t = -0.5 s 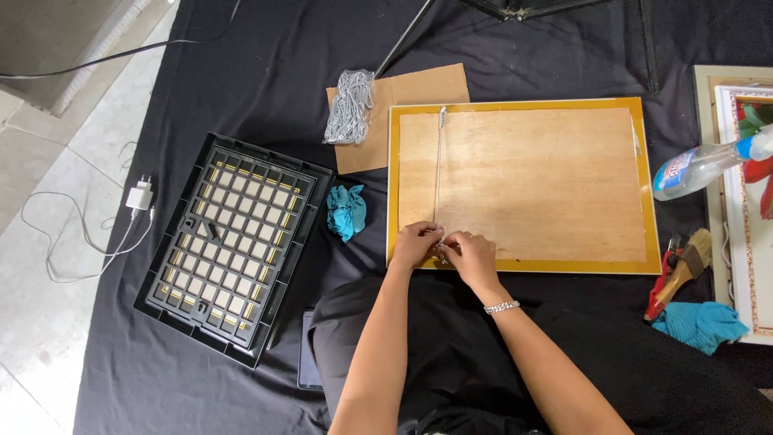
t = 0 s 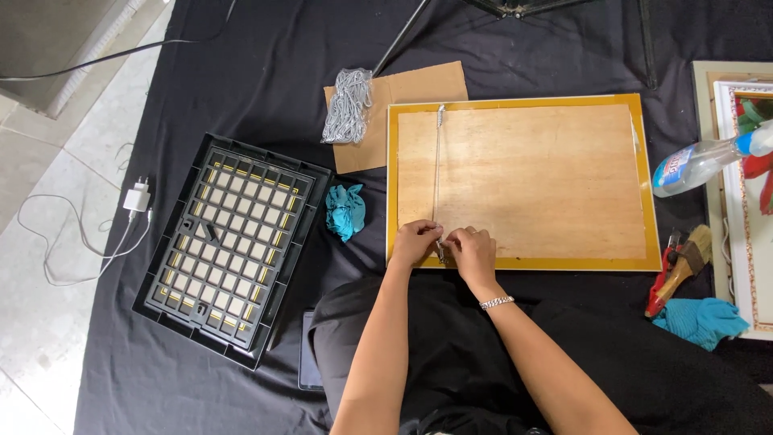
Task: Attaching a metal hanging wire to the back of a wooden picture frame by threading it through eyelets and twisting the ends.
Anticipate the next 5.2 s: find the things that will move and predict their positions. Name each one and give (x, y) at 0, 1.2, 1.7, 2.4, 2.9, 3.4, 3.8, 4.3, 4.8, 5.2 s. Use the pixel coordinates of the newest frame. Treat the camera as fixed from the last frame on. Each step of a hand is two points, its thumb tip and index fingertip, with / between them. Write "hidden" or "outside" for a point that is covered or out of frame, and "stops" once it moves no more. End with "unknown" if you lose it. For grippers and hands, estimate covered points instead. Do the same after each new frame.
left hand: (442, 232)/(437, 227) (443, 230)/(437, 225) (441, 228)/(436, 224) (439, 230)/(437, 225) (437, 251)/(434, 248) (431, 247)/(431, 246) (439, 257)/(431, 250) (428, 241)/(427, 241) (441, 238)/(435, 238) (430, 228)/(430, 222)

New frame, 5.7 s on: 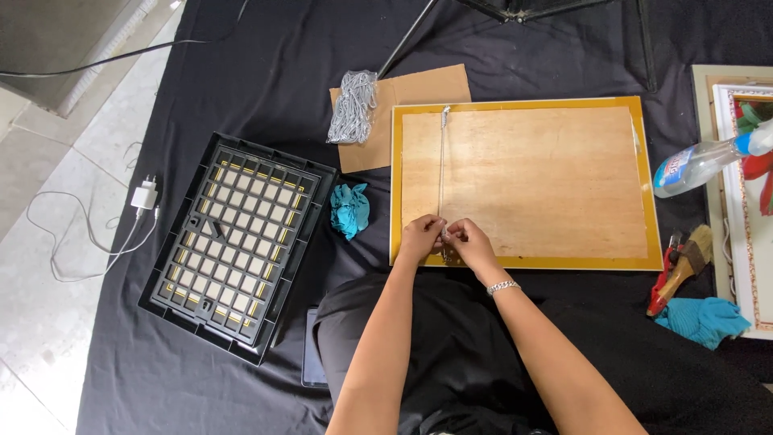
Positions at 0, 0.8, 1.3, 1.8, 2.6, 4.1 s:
silver hanging wire: (441, 179) (443, 181) (438, 182) (432, 185) (421, 182) (425, 181)
left hand: (441, 223)/(443, 220) (437, 219)/(440, 217) (442, 224)/(440, 224) (433, 214)/(434, 215) (435, 235)/(431, 238) (432, 256)/(440, 242)
right hand: (441, 238)/(447, 232) (437, 230)/(444, 227) (435, 232)/(436, 230) (437, 246)/(437, 248) (441, 258)/(437, 254) (447, 250)/(446, 250)

